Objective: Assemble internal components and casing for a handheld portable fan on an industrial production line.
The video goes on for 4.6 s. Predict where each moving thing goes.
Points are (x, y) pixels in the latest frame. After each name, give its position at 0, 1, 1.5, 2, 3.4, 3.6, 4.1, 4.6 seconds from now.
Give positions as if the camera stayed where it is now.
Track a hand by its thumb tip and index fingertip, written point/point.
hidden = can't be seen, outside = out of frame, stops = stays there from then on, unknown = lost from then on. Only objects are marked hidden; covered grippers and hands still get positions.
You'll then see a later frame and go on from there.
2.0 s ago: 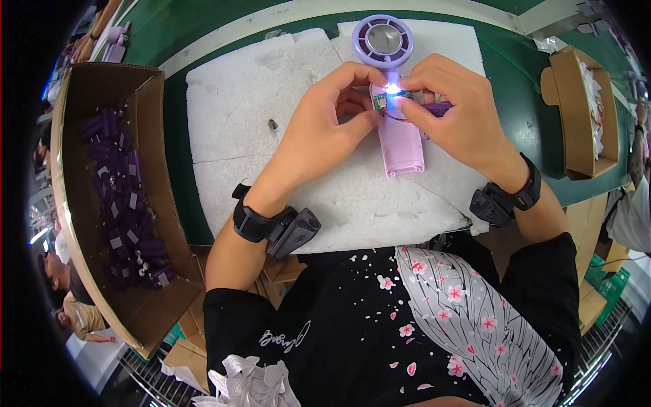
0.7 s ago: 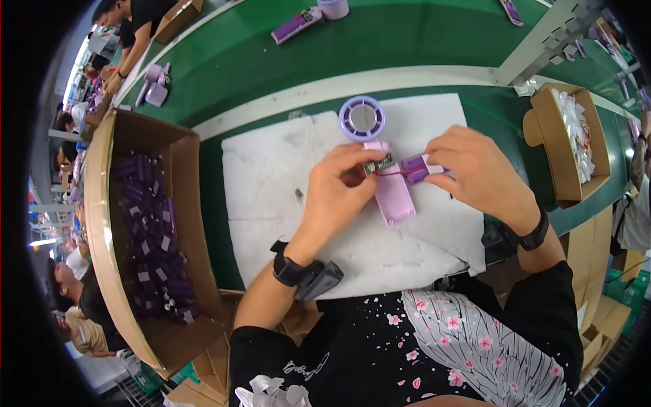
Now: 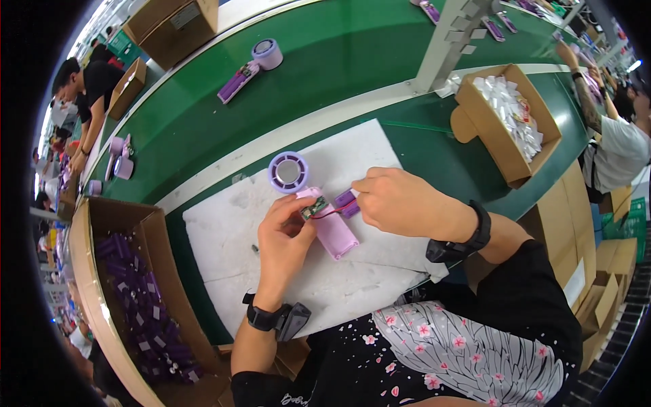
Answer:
purple handheld fan with open handle: (310, 201) (309, 197) (326, 192) (330, 189) (340, 189) (341, 188) (348, 186) (353, 182)
purple battery pack: (350, 202) (358, 202) (358, 202) (369, 235) (352, 240) (354, 237) (362, 232) (369, 227)
small green circuit board: (313, 209) (320, 208) (310, 224) (307, 232) (308, 244) stops
left hand: (311, 225)/(313, 200) (315, 225)/(318, 200) (306, 239)/(308, 219) (303, 244)/(305, 224) (302, 251)/(305, 237) (302, 251)/(306, 237) (300, 256)/(303, 243) (302, 259)/(304, 244)
right hand: (371, 211)/(378, 206) (385, 189)/(387, 179) (383, 174)/(381, 148) (347, 267)/(324, 237) (340, 278)/(315, 259) (342, 275)/(322, 262) (340, 274)/(331, 264) (339, 276)/(334, 268)

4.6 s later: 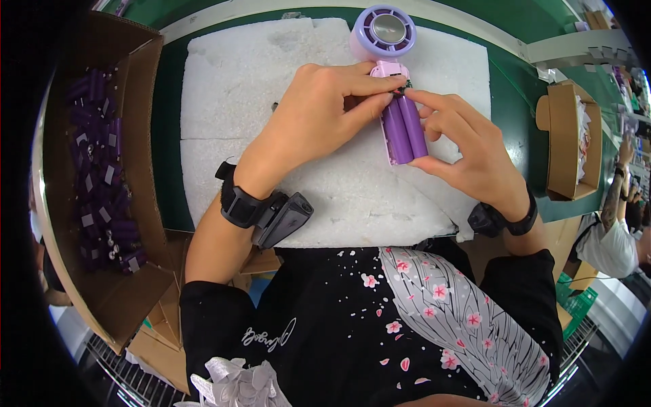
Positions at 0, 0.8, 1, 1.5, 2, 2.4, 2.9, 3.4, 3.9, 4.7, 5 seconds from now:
purple handheld fan with open handle: (392, 79) (402, 74) (399, 80) (365, 102) outside outside stops
purple battery pack: (404, 129) (405, 136) (403, 143) (390, 159) (400, 33) outside stops
small green circuit board: (402, 88) (394, 97) (391, 100) hidden hidden hidden hidden hidden hidden hidden hidden
purple handheld fan with open handle: hidden hidden outside outside outside outside outside (275, 146) (362, 72) (396, 60) (386, 54)
purple battery pack: hidden hidden hidden hidden hidden hidden hidden hidden hidden (314, 78) (485, 85)
small green circuit board: hidden hidden hidden hidden hidden hidden hidden (340, 100) (340, 100) (339, 84) (338, 77)
left hand: (381, 101)/(399, 77) (403, 126)/(407, 73) (396, 137)/(404, 77) (361, 163)/(374, 103) (312, 143)/(309, 70) (232, 119)/(237, 92) (163, 133)/(168, 124) (104, 119)/(99, 109) (82, 146)/(79, 137) (165, 103)/(172, 80) (416, 104)/(397, 49)
right hand: (419, 158)/(436, 137) (412, 118)/(414, 86) (408, 113)/(410, 100) (390, 186)/(381, 148) (386, 73)/(386, 6) outside (186, 28)/outside (301, 134)/(227, 124) (452, 86)/(440, 70) (448, 124)/(487, 65) (436, 102)/(452, 79)

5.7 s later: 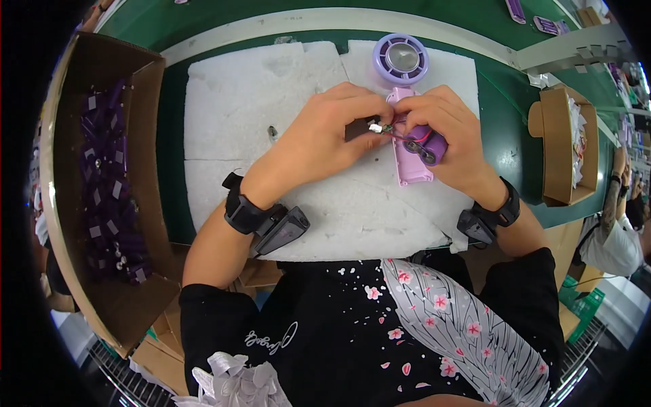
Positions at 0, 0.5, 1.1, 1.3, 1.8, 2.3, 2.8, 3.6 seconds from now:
purple handheld fan with open handle: (405, 105) (398, 112) (396, 111) (399, 107) (401, 107) (398, 115) (394, 120) (400, 115)
purple battery pack: (425, 143) (412, 151) (408, 147) (413, 142) (448, 118) (438, 138) (435, 128) (433, 132)
small green circuit board: (384, 126) (379, 121) (382, 119) (379, 118) (372, 109) (376, 112) (379, 113) (385, 113)
left hand: (382, 141)/(383, 119) (354, 131)/(380, 118) (362, 134)/(381, 122) (369, 128)/(383, 118) (384, 124)/(389, 107) (393, 125)/(390, 118) (390, 118)/(386, 118) (375, 130)/(387, 111)
right hand: (405, 134)/(412, 124) (401, 145)/(400, 134) (396, 144)/(394, 129) (398, 138)/(400, 124) (416, 117)/(428, 114) (407, 130)/(407, 123) (407, 125)/(404, 118) (404, 133)/(405, 129)

